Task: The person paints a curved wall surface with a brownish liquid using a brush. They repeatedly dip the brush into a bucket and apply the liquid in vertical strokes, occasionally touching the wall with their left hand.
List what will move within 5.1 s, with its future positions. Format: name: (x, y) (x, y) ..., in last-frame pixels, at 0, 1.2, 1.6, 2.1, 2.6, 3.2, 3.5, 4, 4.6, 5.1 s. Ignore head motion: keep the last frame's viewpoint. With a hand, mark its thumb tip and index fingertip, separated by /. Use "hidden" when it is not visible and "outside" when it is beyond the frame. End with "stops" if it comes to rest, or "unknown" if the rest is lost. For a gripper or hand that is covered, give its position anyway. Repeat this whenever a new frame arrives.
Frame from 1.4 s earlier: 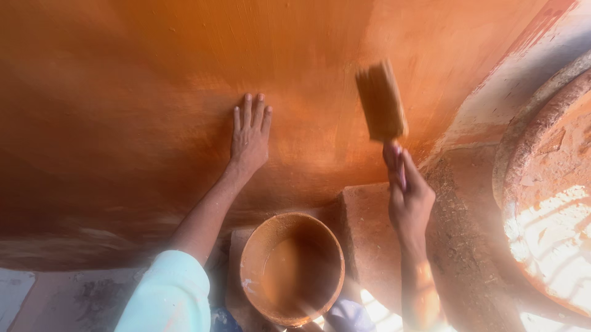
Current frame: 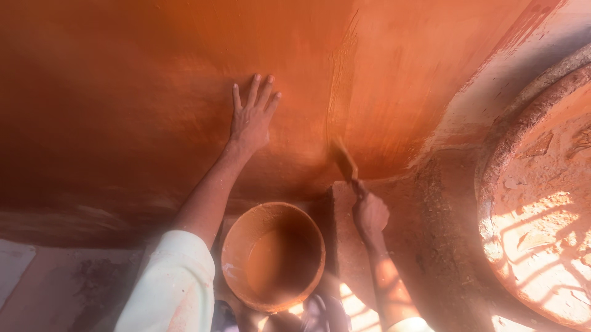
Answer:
wide paint brush with red handle: (349, 171) (338, 177) (352, 28) (323, 189) (360, 56) (337, 121) (378, 22) (321, 156) (309, 121) (314, 191)
left hand: (256, 121)/(277, 94) (257, 111)/(277, 86) (257, 107)/(279, 85) (252, 118)/(276, 89) (257, 117)/(277, 89) (253, 120)/(273, 89) (256, 112)/(274, 88) (254, 120)/(273, 88) stops
right hand: (367, 189)/(358, 180) (352, 197)/(343, 182) (372, 96)/(373, 59) (326, 200)/(325, 190) (365, 119)/(379, 95) (350, 143)/(349, 134) (386, 97)/(397, 60) (337, 175)/(330, 167) (325, 137)/(320, 130) (321, 214)/(320, 206)

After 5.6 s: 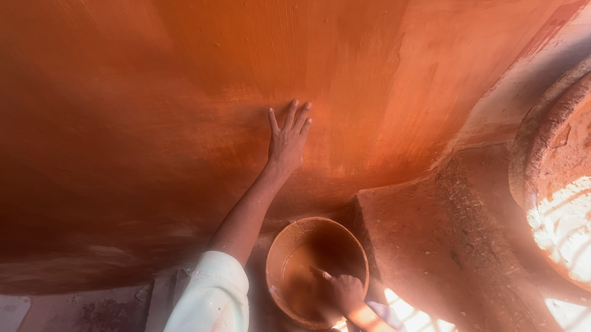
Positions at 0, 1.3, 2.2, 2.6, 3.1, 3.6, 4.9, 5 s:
wide paint brush with red handle: (315, 271) (357, 267) (420, 100) (378, 190) (448, 94) (374, 203) (385, 148) (411, 101)
left hand: (288, 144)/(307, 120) (287, 144)/(305, 116) (285, 158)/(303, 115) (285, 155)/(306, 116) (287, 153)/(307, 115) (290, 149)/(308, 116) stops
right hand: (334, 288)/(335, 289) (361, 284)/(360, 273) (430, 144)/(435, 128) (392, 212)/(386, 201) (459, 145)/(461, 125) (391, 221)/(380, 208) (404, 170)/(400, 162) (428, 131)/(428, 115)

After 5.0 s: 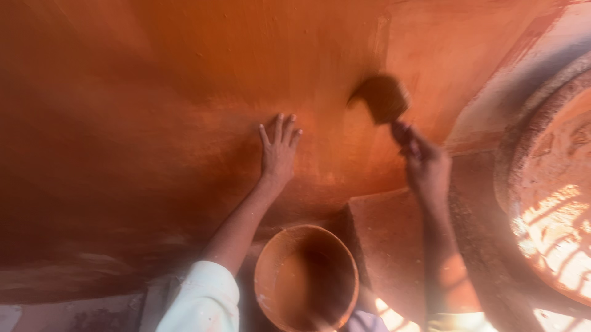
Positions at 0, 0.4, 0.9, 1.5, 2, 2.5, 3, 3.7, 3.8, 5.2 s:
wide paint brush with red handle: (390, 110) (397, 135) (394, 158) (387, 181) (424, 88) (388, 176) (426, 91) (370, 216) (362, 204) (365, 246)
left hand: (282, 162)/(299, 130) (285, 162)/(303, 128) (284, 162)/(303, 127) (284, 166)/(301, 128) (287, 166)/(302, 126) (286, 162)/(304, 126) (287, 164)/(303, 127) (285, 165)/(302, 127) (288, 166)/(300, 127) (255, 160)/(274, 133)
right hand: (407, 138)/(406, 123) (412, 157)/(405, 148) (408, 180)/(402, 169) (404, 208)/(392, 192) (441, 128)/(440, 110) (401, 198)/(394, 186) (442, 126)/(437, 109) (389, 231)/(378, 218) (379, 218)/(369, 205) (378, 284)/(380, 269)

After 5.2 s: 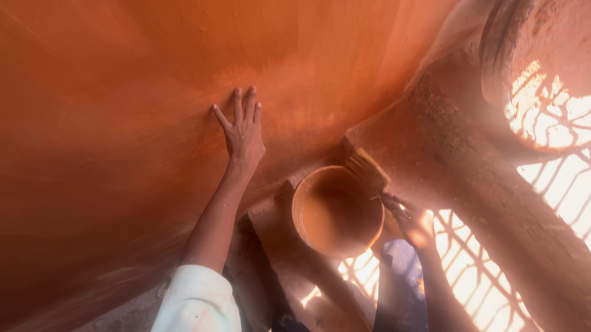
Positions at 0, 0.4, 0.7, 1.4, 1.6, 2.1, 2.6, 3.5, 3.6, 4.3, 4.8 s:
wide paint brush with red handle: (375, 180) (385, 212) (396, 233) (374, 281) (353, 282) (362, 274) (352, 278) (351, 278) (353, 277) (355, 277) (347, 287)
paint bucket with wire handle: (338, 212) (338, 212) (338, 212) (338, 212) (338, 212) (338, 212) (338, 212) (309, 227) (307, 224) (279, 238) (236, 260)
left hand: (248, 138)/(257, 104) (251, 148)/(265, 110) (268, 162)/(272, 121) (276, 286)/(269, 274) (278, 281)/(280, 278) (268, 268)/(286, 265) (275, 265)/(284, 267) (265, 271)/(267, 273) (263, 268)/(266, 271) (280, 243)/(272, 254) (245, 250)/(238, 257)
right hand: (396, 206)/(393, 194) (400, 244)/(402, 229) (404, 277)/(412, 261) (377, 327)/(389, 309) (359, 318)/(368, 307) (364, 313)/(372, 299) (349, 318)/(359, 304) (349, 316)/(359, 305) (348, 314)/(359, 303) (346, 313)/(357, 304) (343, 320)/(354, 308)

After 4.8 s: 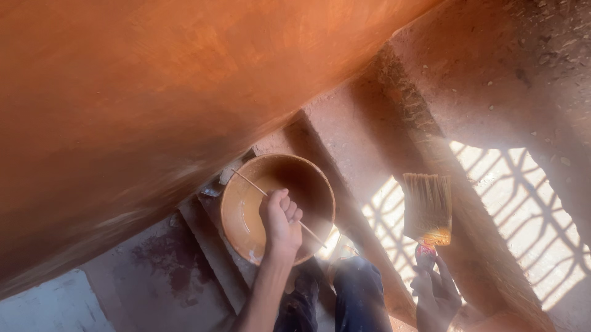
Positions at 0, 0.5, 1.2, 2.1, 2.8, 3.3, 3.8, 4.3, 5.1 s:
wide paint brush with red handle: (428, 226) (424, 234) (377, 188) (301, 144) (323, 146) (369, 63) (450, 33) (373, 61) (376, 42)
paint bucket with wire handle: (278, 210) (283, 172) (295, 160) (302, 165) stops
left hand: (286, 189)/(278, 199) (287, 169)/(279, 173) (266, 200)/(260, 197) (268, 99)/(254, 79) (263, 83)/(255, 32) (262, 84)/(255, 39) (263, 80)/(257, 36) (272, 74)/(265, 27) (266, 78)/(260, 31)
right hand: (423, 269)/(438, 253) (424, 283)/(436, 267) (394, 228)/(397, 213) (319, 148)/(305, 137) (344, 154)/(340, 151) (392, 97)/(387, 85) (451, 60)/(459, 48) (397, 84)/(393, 77) (397, 66)/(394, 61)

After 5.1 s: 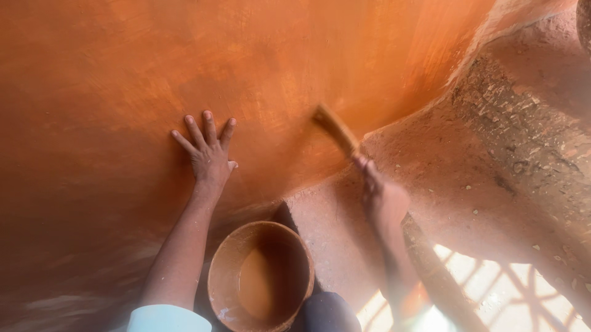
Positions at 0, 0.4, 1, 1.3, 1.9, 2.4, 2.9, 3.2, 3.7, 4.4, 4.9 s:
wide paint brush with red handle: (345, 141) (406, 122) (396, 149) (320, 179) (330, 173) (292, 247) (268, 267) (274, 251) (289, 240) (311, 212) (316, 37)
left hand: (235, 166)/(229, 118) (235, 165)/(230, 118) (234, 167)/(228, 117) (234, 165)/(228, 118) (234, 169)/(230, 121) (249, 278)/(211, 261) outside outside (242, 303)/(212, 289) (221, 160)/(212, 95) (198, 125)/(216, 77)
right hand: (369, 167)/(366, 162) (419, 155)/(412, 148) (395, 177)/(400, 165) (340, 200)/(337, 195) (344, 199)/(340, 194) (321, 261)/(310, 254) (282, 265)/(293, 269) (298, 256)/(287, 252) (316, 252)/(300, 244) (332, 250)/(329, 227) (341, 112)/(342, 73)

